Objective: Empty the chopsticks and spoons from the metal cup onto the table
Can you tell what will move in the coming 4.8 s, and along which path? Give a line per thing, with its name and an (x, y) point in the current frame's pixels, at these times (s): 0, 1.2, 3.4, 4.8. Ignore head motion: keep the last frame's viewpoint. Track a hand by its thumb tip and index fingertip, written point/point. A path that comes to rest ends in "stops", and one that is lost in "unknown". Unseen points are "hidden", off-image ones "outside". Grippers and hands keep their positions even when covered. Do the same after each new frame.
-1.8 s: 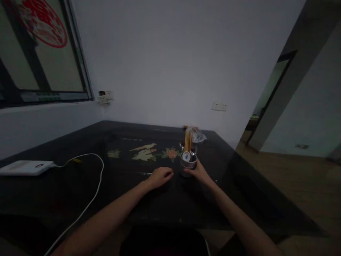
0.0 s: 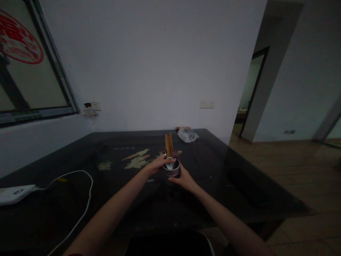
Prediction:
bunch of chopsticks with white and metal spoons: (169, 152) (168, 153) (126, 156) (125, 167)
left hand: (176, 161)/(175, 159) (171, 154)/(171, 160) (131, 155)/(130, 158) (139, 161)/(132, 164)

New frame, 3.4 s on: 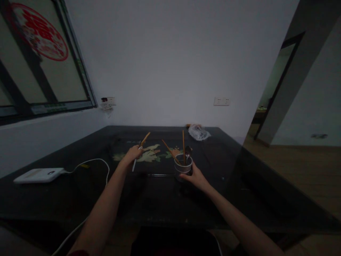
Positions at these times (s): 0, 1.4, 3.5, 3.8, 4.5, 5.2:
bunch of chopsticks with white and metal spoons: (138, 149) (137, 160) hidden (141, 160) stops
left hand: (143, 150)/(142, 152) (150, 156)/(143, 158) unknown

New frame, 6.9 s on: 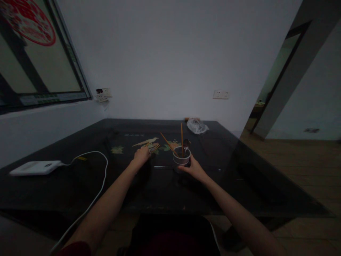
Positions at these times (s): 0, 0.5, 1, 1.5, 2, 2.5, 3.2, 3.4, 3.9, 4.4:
left hand: (152, 155)/(149, 153) (152, 157)/(149, 153) (153, 154)/(149, 153) (145, 149)/(143, 149) (139, 152)/(136, 152) stops

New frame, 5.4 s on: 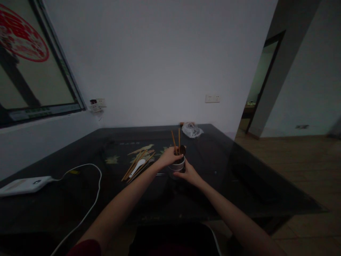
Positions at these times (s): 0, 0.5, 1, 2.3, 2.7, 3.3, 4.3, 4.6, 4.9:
few chopsticks with a metal spoon: (178, 149) (179, 147) (176, 144) (131, 160) (130, 162) stops
left hand: (182, 156)/(183, 153) (180, 159)/(182, 156) (178, 148)/(181, 152) (136, 158)/(135, 158) unknown

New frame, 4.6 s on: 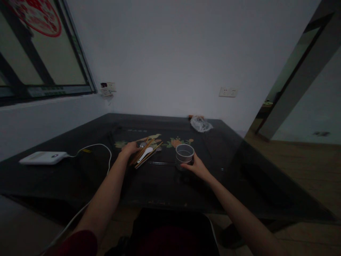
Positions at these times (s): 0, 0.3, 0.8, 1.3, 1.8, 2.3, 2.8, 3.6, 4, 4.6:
metal cup: (184, 157) (184, 156) (184, 156) (184, 156) (184, 157) (166, 137) (124, 134) (126, 139) stops
left hand: (141, 149)/(138, 149) (142, 149)/(139, 148) (143, 148)/(141, 148) (160, 147)/(161, 148) (183, 169)/(184, 151) (169, 147)/(165, 135) (130, 138)/(122, 133) (131, 142)/(123, 138) (131, 142)/(123, 138) (147, 137)/(148, 139)
right hand: (182, 165)/(185, 149) (182, 165)/(186, 150) (182, 165)/(186, 149) (181, 165)/(186, 149) (181, 168)/(185, 150) (183, 162)/(187, 148) (184, 163)/(182, 163) stops

